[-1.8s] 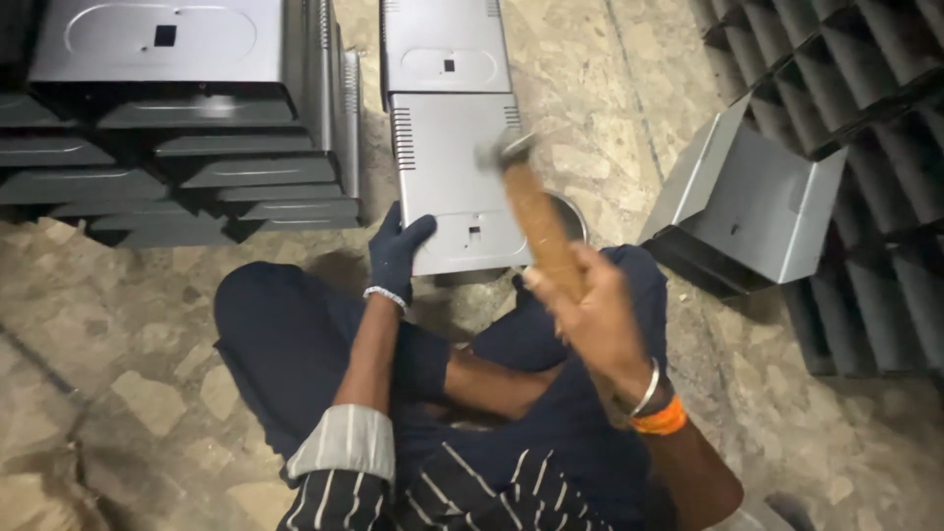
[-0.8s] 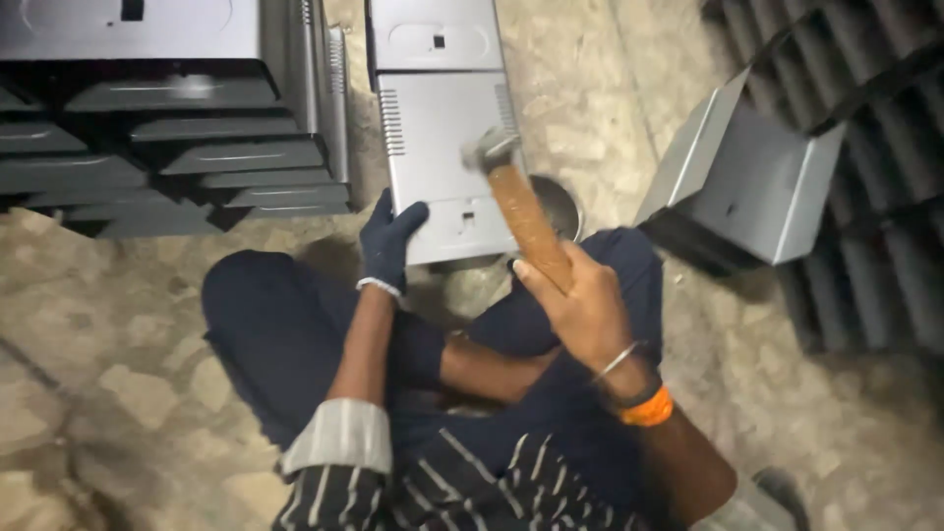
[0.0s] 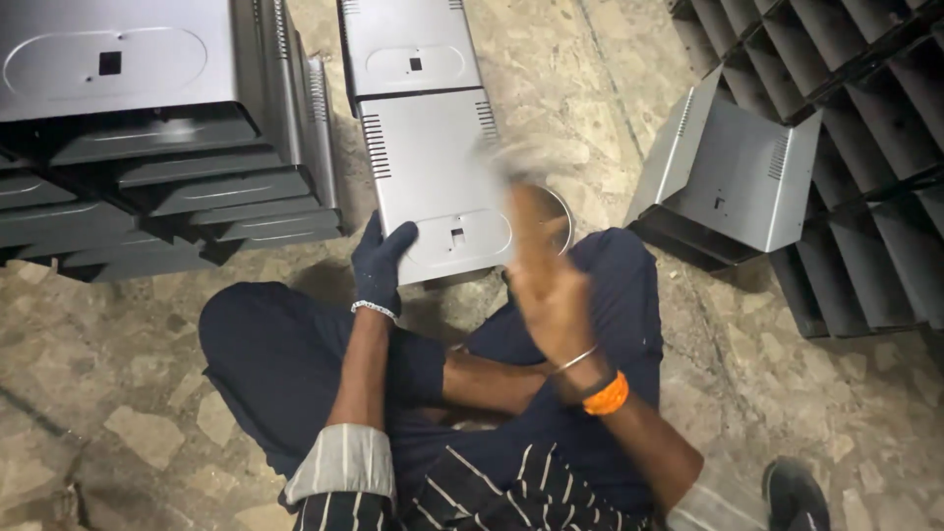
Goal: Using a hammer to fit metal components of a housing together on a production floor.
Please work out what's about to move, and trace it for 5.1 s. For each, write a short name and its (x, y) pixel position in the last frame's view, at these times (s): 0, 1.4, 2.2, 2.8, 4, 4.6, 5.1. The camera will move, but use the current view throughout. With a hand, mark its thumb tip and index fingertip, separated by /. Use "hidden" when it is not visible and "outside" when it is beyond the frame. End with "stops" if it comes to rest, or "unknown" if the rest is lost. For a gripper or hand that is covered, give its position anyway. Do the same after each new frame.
wooden-handled hammer: (534, 243) (548, 171) (558, 191) stops
grey vented metal housing cover: (435, 184) (442, 186) outside (406, 28) stops
left hand: (411, 228)/(398, 205) (409, 225)/(395, 202) (403, 113)/(370, 89) (392, 110)/(331, 84) (408, 261)/(398, 243) (408, 271)/(405, 251) (414, 264)/(409, 248)
right hand: (516, 264)/(528, 255) (549, 193)/(552, 175) outside (475, 16)/outside (499, 248)/(515, 206) (507, 261)/(510, 237) (510, 239)/(515, 240)

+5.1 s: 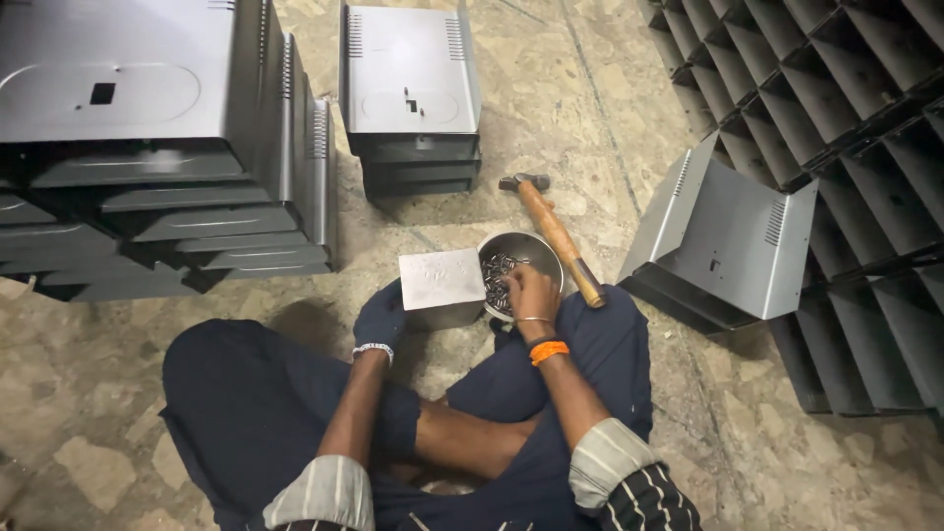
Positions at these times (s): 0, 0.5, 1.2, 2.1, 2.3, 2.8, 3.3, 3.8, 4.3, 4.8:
grey vented metal housing cover: (726, 233) (726, 233) (726, 233) (726, 233) (726, 233) (726, 233) (726, 233) (754, 229) (568, 151) (424, 182)
small metal rivet: hidden (460, 286) (420, 299) (431, 301) (431, 301) (431, 301) (431, 301) (431, 301) hidden hidden
left hand: (405, 297)/(403, 280) (406, 295)/(403, 284) (402, 293)/(404, 282) (406, 289)/(402, 279) (399, 288)/(396, 275) (389, 282)/(384, 272) (467, 205)/(469, 188) (616, 284)/(621, 273) (483, 207)/(503, 202) (365, 235)/(378, 226)
right hand: (503, 278)/(508, 280) (467, 276)/(469, 280) (434, 306)/(413, 300) (445, 261)/(431, 258) (440, 259)/(432, 241) (469, 268)/(465, 244) (679, 289)/(676, 293) (683, 232)/(693, 226) (686, 280)/(666, 256) (504, 261)/(513, 219)

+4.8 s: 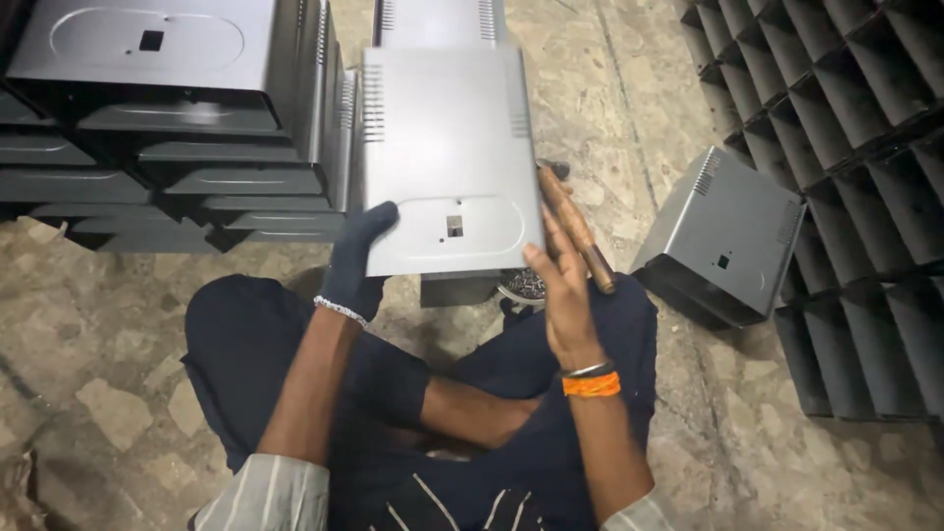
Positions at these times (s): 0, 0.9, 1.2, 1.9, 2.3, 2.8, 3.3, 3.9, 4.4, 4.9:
wooden-handled hammer: (572, 224) (572, 224) (572, 224) (572, 224) (572, 224) (572, 224) (572, 224) (585, 208) (525, 296) (513, 299)
grey vented metal housing cover: (450, 162) (446, 194) (447, 193) (452, 192) (453, 192) (453, 192) (454, 196) (447, 203) stops
left hand: (385, 212)/(399, 204) (395, 248)/(397, 217) (397, 249)/(397, 218) (395, 247)/(397, 215) (397, 246)/(397, 216) (395, 245)/(398, 216) (399, 248)/(401, 219) (398, 251)/(399, 223) (405, 251)/(404, 223) (405, 248)/(403, 219)
right hand: (527, 249)/(539, 207) (507, 278)/(517, 238) (507, 279)/(518, 236) (510, 273)/(522, 233) (512, 271)/(524, 232) (511, 271)/(523, 232) (550, 244)/(552, 234) (580, 223)/(587, 227) (500, 306)/(515, 303) (490, 307)/(506, 300)

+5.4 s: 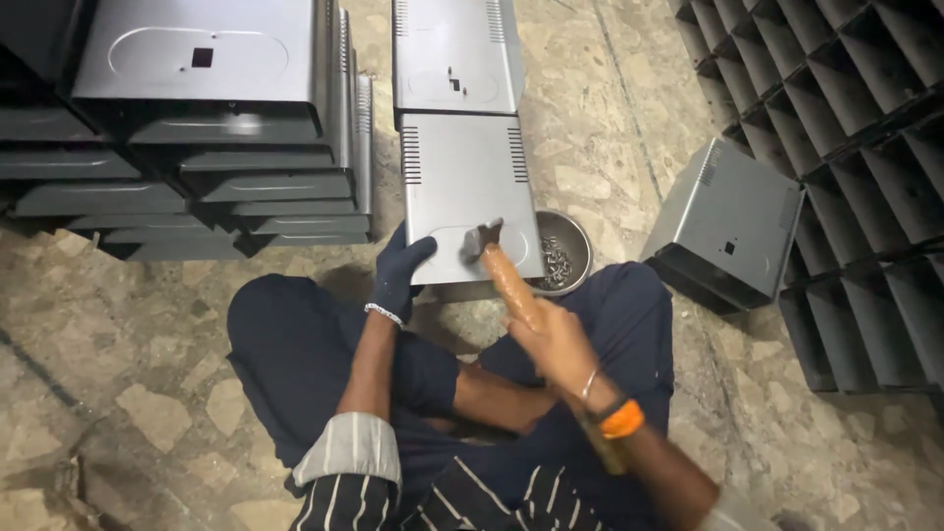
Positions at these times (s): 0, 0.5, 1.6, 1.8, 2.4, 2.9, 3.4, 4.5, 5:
wooden-handled hammer: (528, 313) (532, 310) (546, 289) (609, 206) (586, 245) (588, 211) (595, 233) stops
grey vented metal housing cover: (469, 196) (474, 196) (473, 205) (475, 205) (480, 210) (475, 207) (516, 145) (455, 35) (455, 35)
left hand: (431, 246)/(427, 219) (438, 245)/(431, 219) (436, 248)/(431, 221) (433, 248)/(429, 221) (436, 253)/(431, 226) (434, 253)/(429, 227) (460, 200)/(448, 165) (425, 170)/(396, 142) (430, 271)/(435, 252)
right hand: (510, 317)/(523, 304) (517, 316)/(531, 302) (533, 280)/(545, 271) (576, 223)/(583, 221) (560, 246)/(581, 247) (575, 228)/(587, 206) (562, 196)/(572, 162) (537, 228)/(540, 222) (534, 270)/(542, 233)

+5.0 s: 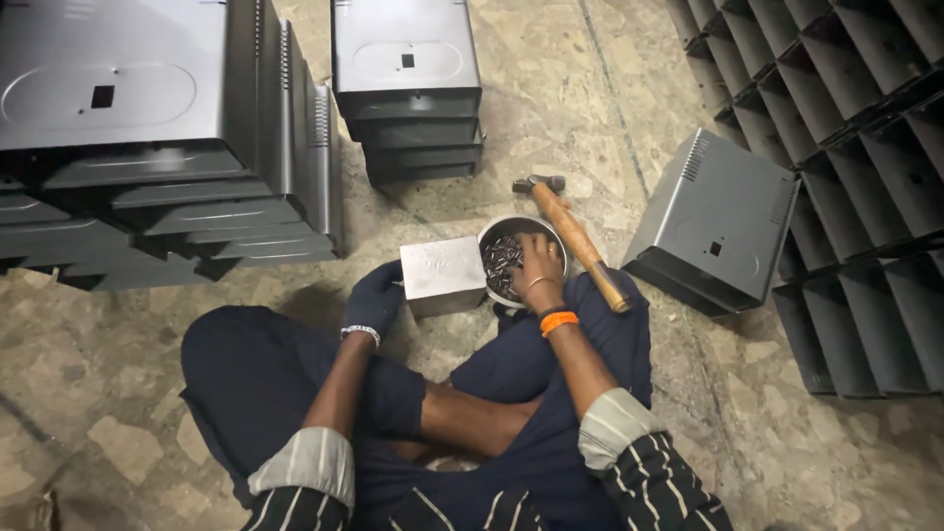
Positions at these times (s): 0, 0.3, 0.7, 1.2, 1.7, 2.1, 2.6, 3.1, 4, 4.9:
grey vented metal housing cover: (720, 218) (720, 218) (720, 218) (720, 218) (720, 218) (720, 218) (720, 218) (720, 218) (731, 212) (558, 131)
small metal rivet: hidden hidden (497, 261) (520, 240) (426, 280) (431, 287) (431, 287) (431, 287) (431, 287) hidden
small metal rivet: hidden hidden hidden hidden hidden hidden (436, 243) (443, 245) (456, 248) hidden
left hand: (397, 285)/(402, 264) (403, 281)/(401, 266) (400, 280)/(400, 263) (398, 278)/(400, 260) (398, 276)/(399, 260) (397, 278)/(397, 260) (398, 272)/(394, 252) (406, 272)/(397, 251) (656, 262)/(653, 236) (504, 201)/(504, 182)
right hand: (511, 276)/(516, 236) (507, 281)/(507, 254) (503, 258)/(507, 258) (527, 236)/(517, 243) (439, 286)/(421, 282) (441, 278)/(443, 257) (454, 248)/(436, 242) (442, 251)/(433, 214) (695, 258)/(693, 266) (581, 277)/(572, 273)

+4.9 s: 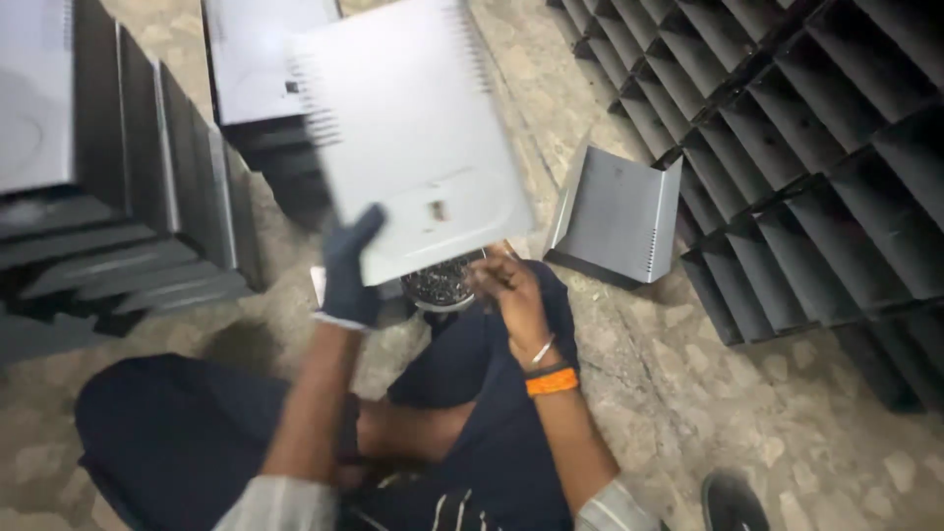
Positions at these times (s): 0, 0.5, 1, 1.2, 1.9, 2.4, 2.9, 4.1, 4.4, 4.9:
wooden-handled hammer: (480, 235) (480, 235) (480, 235) (480, 235) (480, 235) (480, 235) (480, 235) (464, 218) (470, 216) (398, 307)
grey vented metal housing cover: (413, 140) (291, 216) (290, 238) (291, 237) (293, 233) (293, 235) stops
left hand: (377, 216)/(381, 196) (257, 267)/(273, 257) (272, 290)/(276, 268) (273, 290)/(276, 267) (274, 286)/(276, 264) (273, 286)/(274, 266) (278, 287)/(279, 267) stops
right hand: (475, 278)/(467, 274) (387, 277)/(396, 245) (384, 299)/(391, 263) (386, 300)/(394, 264) (384, 296)/(393, 262) (379, 296)/(390, 262) (389, 294)/(400, 260) (463, 226)/(478, 209) (458, 221)/(467, 216) (381, 328)/(403, 315)

